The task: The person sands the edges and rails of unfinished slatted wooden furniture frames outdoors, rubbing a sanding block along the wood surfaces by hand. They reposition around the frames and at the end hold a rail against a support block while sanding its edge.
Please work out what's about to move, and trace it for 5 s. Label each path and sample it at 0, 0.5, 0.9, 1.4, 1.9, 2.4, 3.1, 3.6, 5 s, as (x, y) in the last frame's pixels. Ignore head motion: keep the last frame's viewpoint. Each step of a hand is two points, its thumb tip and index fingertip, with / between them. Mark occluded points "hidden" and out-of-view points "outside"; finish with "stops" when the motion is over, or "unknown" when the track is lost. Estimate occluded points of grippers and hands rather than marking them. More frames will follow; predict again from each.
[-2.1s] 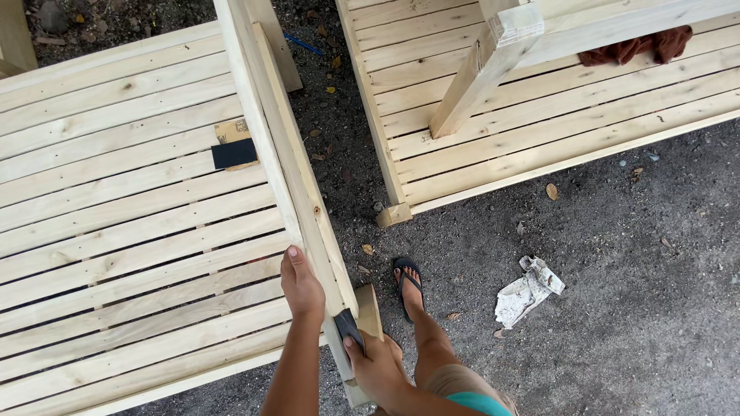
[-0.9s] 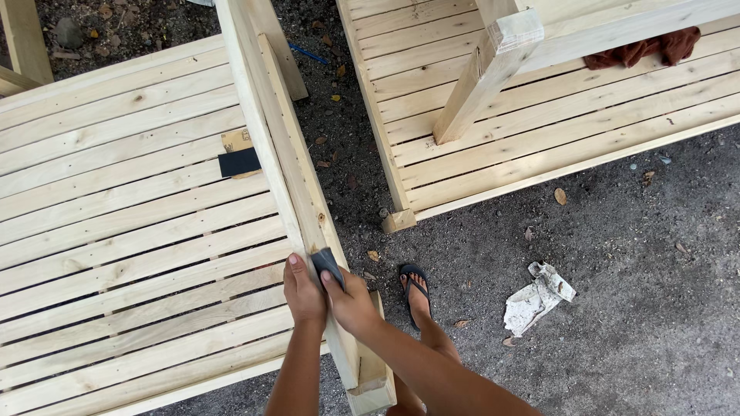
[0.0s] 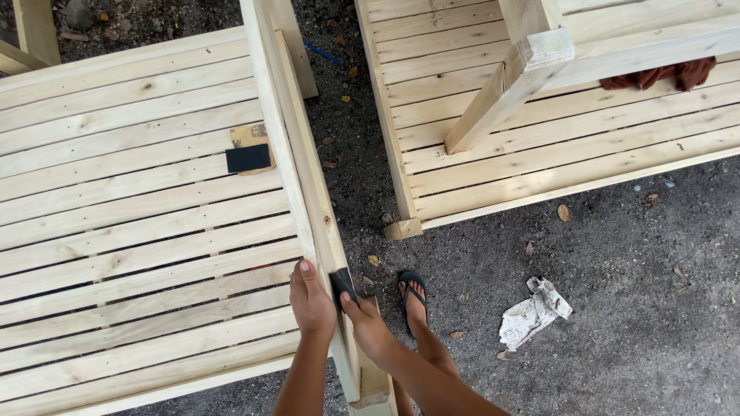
folded dark sandpaper with tan backing: (342, 284) (335, 240) (328, 215) (337, 274) (355, 317) (295, 187) (280, 133) (282, 166) (270, 81)
left hand: (303, 260)/(308, 256) (306, 258)/(311, 255) (303, 257)/(308, 253) (300, 256)/(305, 254) (308, 246)/(319, 251) (303, 252)/(312, 249) (261, 146)/(268, 152) (250, 155)/(259, 168) (253, 158)/(261, 173)
right hand: (343, 291)/(335, 292) (337, 250)/(328, 262) (326, 216)/(322, 232) (337, 281)/(334, 298) (351, 331)/(350, 350) (306, 188)/(315, 160) (282, 145)/(283, 123) (287, 171)/(285, 151) (267, 86)/(267, 81)

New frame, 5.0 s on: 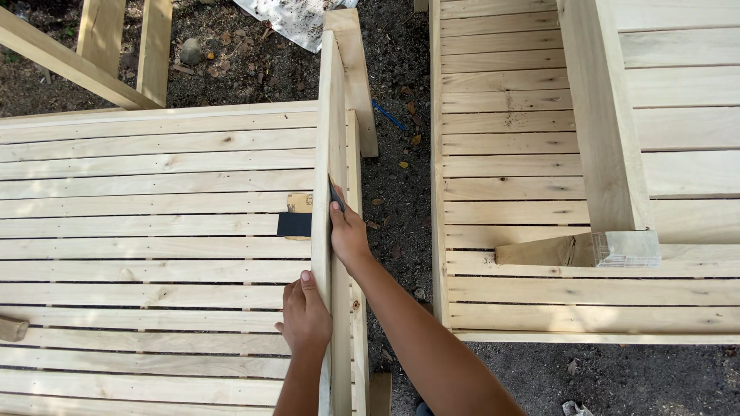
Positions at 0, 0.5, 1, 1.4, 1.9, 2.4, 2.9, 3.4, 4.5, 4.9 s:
folded dark sandpaper with tan backing: (336, 195) (341, 203) (346, 217) (343, 259) (343, 255) (345, 263) (351, 348) (355, 379) (335, 290) (331, 194)
left hand: (304, 274)/(310, 276) (303, 275)/(313, 280) (304, 274)/(314, 280) (305, 275)/(314, 281) (303, 274)/(312, 281) (303, 273)/(312, 282) (303, 272)/(316, 285) (304, 273)/(320, 288) (303, 271)/(311, 277) (302, 272)/(311, 279)
right hand: (333, 203)/(334, 190) (338, 208)/(337, 198) (344, 221)/(333, 228) (342, 264)/(339, 250) (342, 259)/(337, 250) (344, 268)/(340, 257) (347, 340)/(346, 350) (346, 364)/(340, 378) (337, 302)/(337, 280) (324, 202)/(328, 185)

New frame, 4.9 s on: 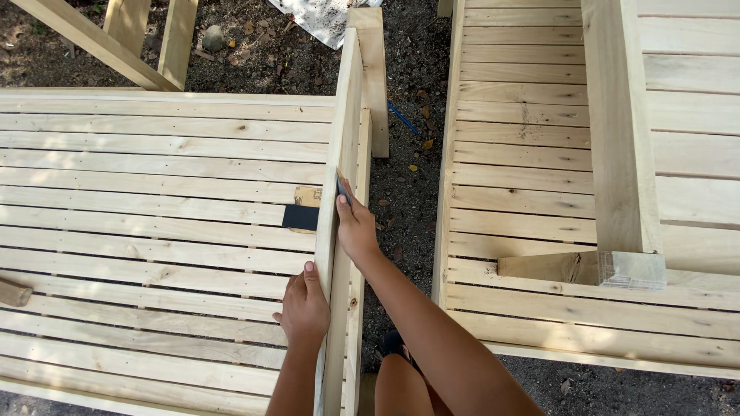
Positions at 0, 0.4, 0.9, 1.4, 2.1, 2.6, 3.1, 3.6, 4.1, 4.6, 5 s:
folded dark sandpaper with tan backing: (342, 190) (335, 247) (341, 242) (341, 233) (342, 180) (347, 178) (354, 181) (362, 138) (363, 98) (363, 142) (363, 128)
left hand: (307, 264)/(315, 272) (310, 276)/(317, 282) (315, 234)/(335, 229) (321, 239)/(338, 235) (323, 236)/(335, 234) (327, 240)/(341, 237) (326, 181)/(342, 181) (344, 117)/(346, 125) (341, 122)/(343, 140) stops
right hand: (335, 197)/(340, 180) (333, 263)/(339, 239) (338, 255)/(343, 225) (339, 245)/(349, 219) (340, 191)/(349, 173) (345, 189)/(356, 171) (353, 187)/(361, 168) (360, 144)/(348, 143) (362, 101)/(349, 109) (360, 129)/(359, 123) (360, 117)/(360, 111)

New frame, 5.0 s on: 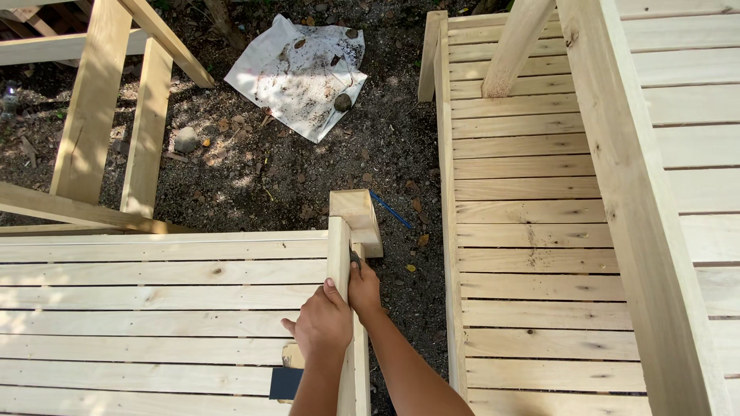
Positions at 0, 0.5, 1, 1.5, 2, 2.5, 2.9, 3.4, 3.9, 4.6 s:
folded dark sandpaper with tan backing: (355, 260) (355, 294) (354, 333) (350, 316) (346, 294) (342, 285) (341, 289) (346, 285) (351, 281) (359, 399)
left hand: (329, 282)/(332, 289) (329, 283)/(336, 293) (326, 283)/(331, 290) (325, 283)/(331, 292) (326, 282)/(329, 289) (325, 281)/(329, 288) (326, 282)/(331, 291) (325, 282)/(329, 290) (328, 283)/(333, 291) (316, 328)/(316, 323)
right hand: (351, 251)/(350, 238) (350, 334)/(350, 307) (348, 330)/(343, 305) (350, 324)/(343, 302) (349, 300)/(342, 279) (344, 289)/(338, 268) (345, 293)/(338, 272) (347, 286)/(345, 266) (350, 290)/(344, 271) (365, 401)/(359, 384)

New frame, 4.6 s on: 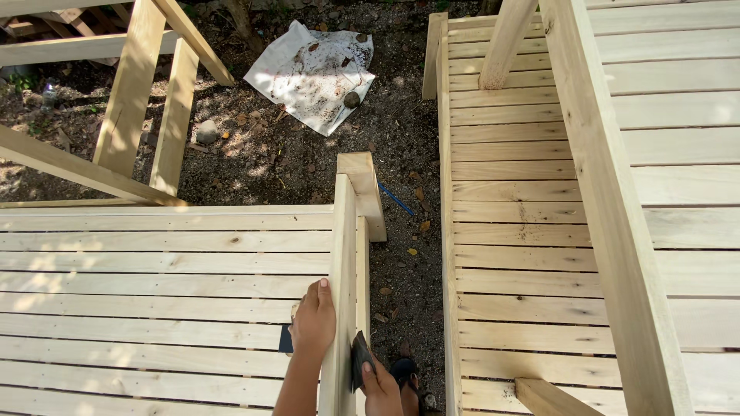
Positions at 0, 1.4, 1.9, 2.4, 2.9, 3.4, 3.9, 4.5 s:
folded dark sandpaper with tan backing: (360, 358) (346, 341) (351, 338) (358, 280) (358, 266) (358, 252) (344, 272) (347, 287)
left hand: (322, 283)/(322, 285) (321, 312)/(320, 319) (322, 309)/(319, 316) (322, 307)/(320, 317) (323, 307)/(320, 317) (322, 310)/(320, 320) (319, 312)/(317, 321) (326, 298)/(325, 305)
right hand: (365, 358)/(360, 346) (349, 343)/(347, 323) (356, 344)/(347, 339) (357, 287)/(353, 279) (359, 273)/(350, 272) (355, 252)/(353, 242) (345, 274)/(345, 255) (346, 292)/(347, 271)

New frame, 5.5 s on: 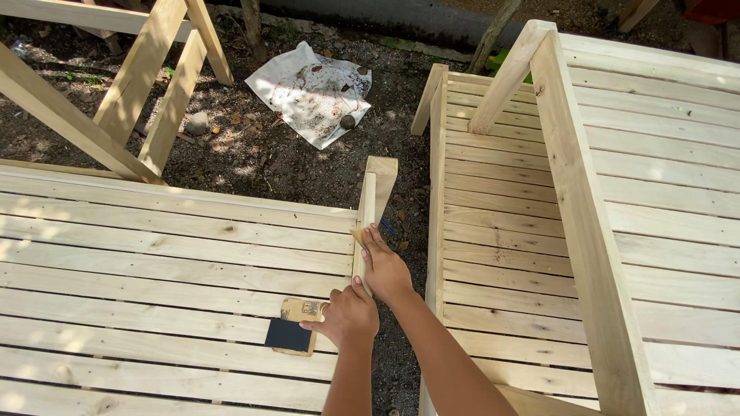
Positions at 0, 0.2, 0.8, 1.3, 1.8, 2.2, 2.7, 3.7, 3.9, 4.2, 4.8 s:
folded dark sandpaper with tan backing: (362, 236) (361, 231) (355, 197) (384, 159) (365, 171) (357, 180) (355, 228) (332, 255) (332, 268) (332, 234) (310, 240)
left hand: (355, 278)/(357, 297) (358, 276)/(359, 296) (341, 296)/(341, 314) (367, 236)/(333, 229) (362, 231)/(347, 234) (354, 223)/(339, 228) (278, 282)/(271, 287) (295, 290)/(290, 300) (291, 293)/(288, 303) (284, 292)/(278, 305) (300, 329)/(327, 368)
right hand: (365, 251)/(364, 230) (366, 245)/(365, 224) (350, 212)/(350, 195) (387, 175)/(381, 161) (367, 183)/(360, 167) (356, 195)/(344, 188) (351, 226)/(366, 219) (332, 248)/(342, 240) (335, 259)/(346, 250) (331, 234)/(342, 223) (312, 234)/(319, 226)

